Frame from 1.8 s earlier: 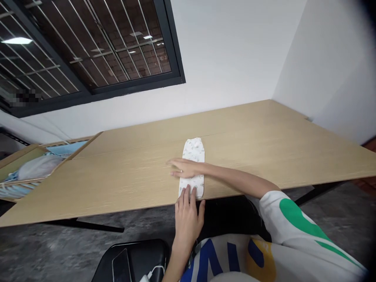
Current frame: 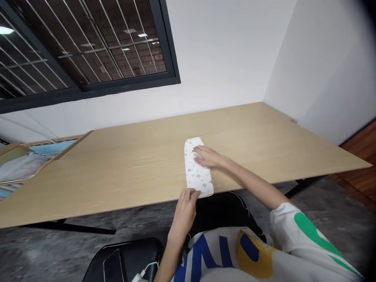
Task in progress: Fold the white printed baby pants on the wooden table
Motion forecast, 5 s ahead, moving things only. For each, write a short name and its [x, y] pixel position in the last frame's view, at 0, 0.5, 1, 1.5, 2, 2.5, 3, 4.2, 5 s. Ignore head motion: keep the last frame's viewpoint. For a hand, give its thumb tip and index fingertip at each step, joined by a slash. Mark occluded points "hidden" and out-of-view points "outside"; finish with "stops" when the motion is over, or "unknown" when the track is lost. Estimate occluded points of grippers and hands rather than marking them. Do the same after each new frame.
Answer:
left hand: [192, 200]/[202, 192] [195, 198]/[200, 194] [191, 193]/[190, 186] [206, 189]/[200, 177] [207, 191]/[201, 181] [201, 188]/[199, 178] [192, 178]/[195, 177] [195, 177]/[191, 167] [205, 182]/[195, 166]
right hand: [195, 158]/[191, 152] [212, 196]/[204, 194] [203, 158]/[200, 157] [197, 150]/[195, 148] [185, 179]/[179, 173] [197, 156]/[193, 148] [211, 189]/[201, 173] [204, 169]/[200, 160] [204, 180]/[202, 162]

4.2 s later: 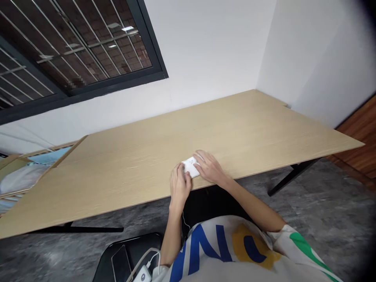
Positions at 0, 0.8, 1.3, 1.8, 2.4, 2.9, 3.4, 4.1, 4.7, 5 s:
white printed baby pants: [191, 167] [195, 167] [195, 163] [191, 161] [190, 157] [191, 160] [198, 162] [293, 199] [274, 181] [257, 185]
left hand: [188, 173]/[183, 163] [199, 176]/[188, 162] [187, 171]/[188, 163] [188, 169]/[183, 165] [198, 174]/[194, 168] [197, 174]/[193, 165] [200, 175]/[197, 168] [300, 234]/[292, 198] [269, 186]/[276, 179] [225, 162]/[228, 157]
right hand: [196, 165]/[192, 156] [198, 175]/[195, 157] [205, 166]/[197, 161] [189, 149]/[188, 143] [185, 168]/[179, 164] [192, 154]/[189, 147] [199, 156]/[197, 153] [288, 176]/[294, 174] [273, 185]/[283, 158] [275, 178]/[287, 163]

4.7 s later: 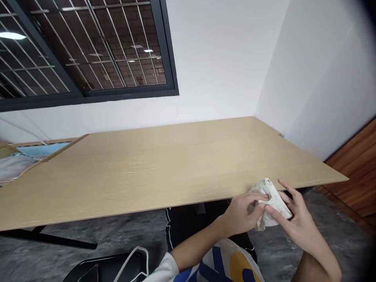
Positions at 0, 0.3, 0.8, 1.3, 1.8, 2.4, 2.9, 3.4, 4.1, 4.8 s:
white printed baby pants: [270, 203] [254, 204] [198, 171] [196, 177] [198, 169] [193, 168] [183, 172] [179, 175] stops
left hand: [265, 207]/[271, 201] [225, 177]/[228, 173] [174, 149]/[182, 150] [183, 157]/[181, 154] [192, 154]/[191, 152] [223, 194]/[219, 198] [183, 190]/[182, 200] [162, 199]/[162, 206] [188, 209]/[182, 197] [183, 209]/[182, 198]
right hand: [269, 206]/[278, 182] [271, 199]/[281, 185] [227, 154]/[217, 154] [208, 152]/[201, 153] [205, 148]/[201, 144] [205, 145]/[205, 142] [190, 140]/[192, 136] [174, 147]/[175, 143] [168, 192]/[161, 186] [177, 154]/[176, 148]

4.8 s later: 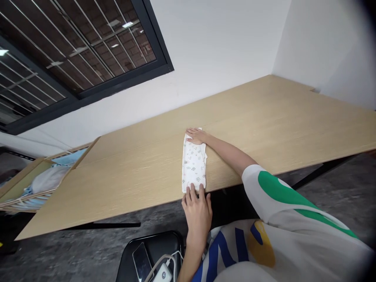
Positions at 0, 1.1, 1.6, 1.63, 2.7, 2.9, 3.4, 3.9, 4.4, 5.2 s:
white printed baby pants: [194, 161] [203, 170] [201, 159] [200, 158] [201, 158] [201, 158] [202, 158] [199, 149] stops
left hand: [205, 196]/[202, 185] [198, 204]/[199, 197] [210, 182]/[203, 171] [211, 181]/[204, 170] [215, 180]/[207, 170] [215, 181]/[207, 170] [198, 174]/[200, 173] [192, 153]/[191, 154] [189, 149]/[186, 144] [192, 147]/[189, 139]
right hand: [186, 140]/[184, 133] [215, 201]/[213, 202] [196, 144]/[195, 144] [196, 144]/[195, 144] [194, 165]/[186, 160] [194, 157]/[187, 150] [199, 148]/[197, 148] [203, 150]/[202, 148] [201, 140]/[200, 134] [202, 153]/[197, 140]

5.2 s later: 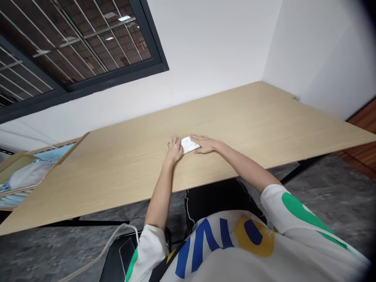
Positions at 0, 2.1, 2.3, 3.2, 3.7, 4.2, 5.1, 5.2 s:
white printed baby pants: [189, 145] [196, 149] [195, 148] hidden hidden [277, 173] [268, 170] [269, 169]
left hand: [184, 145]/[181, 137] [194, 151]/[187, 151] [194, 149]/[188, 149] [208, 162]/[214, 158] [211, 158]/[216, 157] [271, 185]/[273, 165] [264, 175]/[271, 169] [268, 182]/[272, 167]
right hand: [193, 151]/[188, 138] [194, 141]/[194, 139] [195, 142]/[195, 138] unknown

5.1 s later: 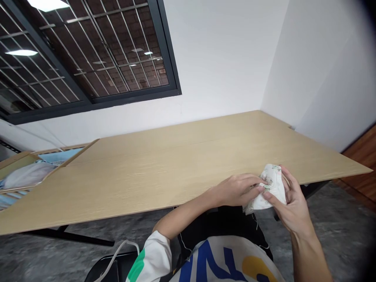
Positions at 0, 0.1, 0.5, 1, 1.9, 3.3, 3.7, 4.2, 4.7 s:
white printed baby pants: [269, 188] [269, 187] [253, 186] [219, 164] [205, 167] [191, 171] [190, 172] [191, 168] [191, 168]
left hand: [264, 192]/[271, 187] [269, 200]/[272, 186] [240, 171]/[245, 169] [182, 136]/[185, 138] [195, 152]/[193, 148] [183, 191]/[184, 203] [174, 196]/[174, 204] [204, 206]/[198, 198] [200, 207]/[198, 195]
right hand: [265, 191]/[280, 167] [266, 189]/[283, 167] [267, 185]/[275, 165] [244, 135]/[241, 137] [214, 145]/[210, 145] [191, 142]/[191, 138] [184, 147]/[182, 142] [178, 200]/[168, 194] [184, 164]/[181, 158]

